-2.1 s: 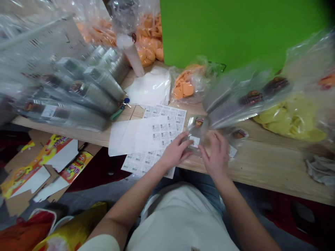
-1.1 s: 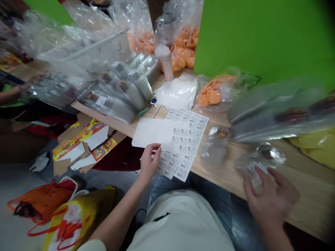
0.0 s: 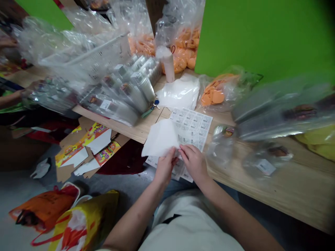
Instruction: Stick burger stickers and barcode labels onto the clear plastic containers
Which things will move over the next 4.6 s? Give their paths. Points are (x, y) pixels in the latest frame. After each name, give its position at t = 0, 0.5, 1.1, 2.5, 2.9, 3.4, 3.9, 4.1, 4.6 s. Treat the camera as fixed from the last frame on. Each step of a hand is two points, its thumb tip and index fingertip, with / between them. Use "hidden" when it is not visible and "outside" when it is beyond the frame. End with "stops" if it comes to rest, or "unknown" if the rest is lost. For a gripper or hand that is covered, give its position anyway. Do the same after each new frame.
clear plastic container with burger sticker: (222, 145) (222, 145) (222, 145) (222, 145) (222, 145) (222, 145) (224, 143) (226, 149) (267, 159)
small white barcode label: hidden hidden hidden (223, 150) (224, 150) (224, 151) (222, 150) (227, 162) (278, 168)
left hand: (175, 149)/(177, 149) (174, 146)/(176, 146) (169, 147)/(172, 147) (221, 161)/(222, 140) (220, 160)/(219, 140) (219, 159)/(224, 152) (203, 146)/(203, 140) (221, 158)/(221, 153) (195, 156)/(192, 154)
right hand: (181, 150)/(178, 146) (179, 146)/(178, 145) (175, 145)/(174, 144) (232, 148)/(236, 139) (232, 149)/(235, 139) (230, 150)/(234, 139) (221, 161)/(224, 146) (225, 173)/(234, 154) (276, 184)/(276, 171)

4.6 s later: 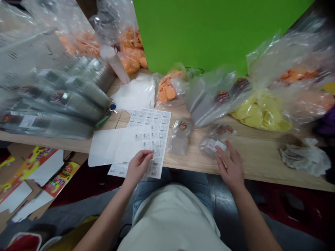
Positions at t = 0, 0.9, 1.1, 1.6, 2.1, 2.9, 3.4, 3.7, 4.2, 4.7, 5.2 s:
partly used barcode label sheet: (121, 144) (114, 163) (113, 159) (113, 171) (121, 165) (122, 145) stops
small white barcode label: hidden hidden hidden hidden hidden (176, 125) (177, 160) (179, 155) (175, 153) stops
left hand: (154, 155)/(154, 153) (125, 149)/(122, 139) (122, 150)/(120, 143) (121, 152)/(125, 153) (126, 144)/(127, 145) (147, 150)/(152, 148) (168, 164)/(170, 154) (178, 164)/(172, 140) (173, 164)/(172, 147) (172, 162)/(177, 155) (156, 151)/(159, 146)
right hand: (220, 159)/(219, 148) (146, 167)/(139, 164) (139, 158)/(135, 155) (128, 152)/(127, 151) (132, 138)/(132, 141) (178, 126)/(177, 124) (182, 155)/(184, 148) (183, 151)/(186, 140) (177, 148)/(179, 137) (182, 149)/(187, 135) (173, 161)/(174, 144)

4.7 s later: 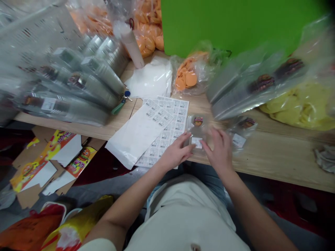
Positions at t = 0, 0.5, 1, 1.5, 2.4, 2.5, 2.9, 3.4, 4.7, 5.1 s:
clear plastic container with burger sticker: (197, 132) (199, 133) (242, 137) (238, 134) stops
partly used barcode label sheet: (139, 133) (139, 133) (139, 133) (140, 133) (130, 159) (131, 165) (130, 146) (133, 152) (132, 132) (132, 132)
small white barcode label: (197, 142) (197, 144) (246, 147) (235, 138) stops
left hand: (192, 155)/(196, 147) (178, 142)/(179, 137) (187, 142)/(185, 133) (138, 119)/(131, 114) (135, 135)/(138, 136) (137, 137)/(134, 139) (138, 129)/(142, 128) (143, 125)/(141, 126) (194, 153)/(192, 133) (192, 153)/(195, 142)
right hand: (204, 141)/(210, 127) (194, 153)/(197, 136) (234, 157)/(247, 140) unknown

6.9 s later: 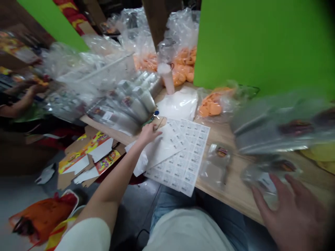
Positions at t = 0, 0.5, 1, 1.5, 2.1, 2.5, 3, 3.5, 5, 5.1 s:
partly used barcode label sheet: (154, 145) (152, 160) (152, 184) (154, 176) (143, 143) (150, 144) (156, 143) stops
small white barcode label: hidden hidden hidden hidden (197, 136) (208, 149) (198, 167) (224, 171) (215, 170) (217, 170)
left hand: (162, 133)/(158, 126) (162, 140)/(159, 143) (164, 150)/(162, 153) (170, 146)/(168, 148) (171, 142)/(172, 140) (181, 137)/(180, 130) (192, 161)/(201, 170) (213, 183)/(217, 161) (206, 179)/(210, 172) (200, 170)/(202, 163)

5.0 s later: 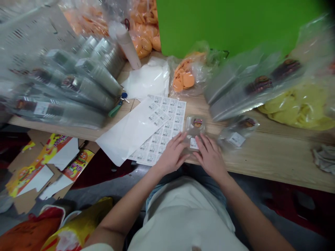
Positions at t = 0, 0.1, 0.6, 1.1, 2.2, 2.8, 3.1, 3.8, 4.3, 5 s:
clear plastic container with burger sticker: (196, 132) (196, 132) (217, 146) hidden (241, 134) stops
partly used barcode label sheet: (131, 130) (131, 130) (131, 130) (135, 134) (138, 155) (147, 161) (138, 140) (144, 136) stops
small white barcode label: (194, 143) (196, 143) (214, 160) hidden (239, 141) stops
small white barcode label: hidden hidden hidden hidden hidden (173, 116) (194, 114) (194, 157) (203, 148) (195, 149)
left hand: (187, 154)/(190, 146) (180, 147)/(181, 140) (206, 155)/(203, 152) (137, 118)/(129, 112) (148, 128)/(151, 127) (150, 125)/(149, 123) (147, 114)/(146, 98) (185, 147)/(196, 153) (197, 156)/(195, 136) (185, 160)/(192, 148)
right hand: (196, 153)/(197, 138) (195, 154)/(198, 137) (216, 169)/(228, 150) unknown

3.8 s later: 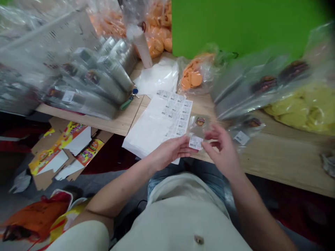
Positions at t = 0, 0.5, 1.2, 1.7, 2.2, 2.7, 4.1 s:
clear plastic container with burger sticker: (199, 131) (199, 131) (199, 131) (199, 131) (199, 131) (245, 136) (241, 135)
partly used barcode label sheet: (152, 127) (152, 127) (152, 127) (152, 127) (152, 127) (152, 127) (137, 142)
small white barcode label: (196, 143) (204, 141) (197, 142) (197, 140) (197, 140) (243, 145) (241, 139)
left hand: (188, 136)/(198, 144) (199, 149)/(199, 130) (188, 153)/(195, 142) (189, 152)/(196, 144) (178, 138)/(180, 132) (194, 142)/(195, 138) (153, 151)/(160, 147)
right hand: (202, 145)/(206, 129) (208, 138)/(211, 127) (200, 139)/(200, 126) (202, 138)/(204, 125) (195, 148)/(198, 133) (234, 152)/(242, 139) (156, 144)/(153, 139)

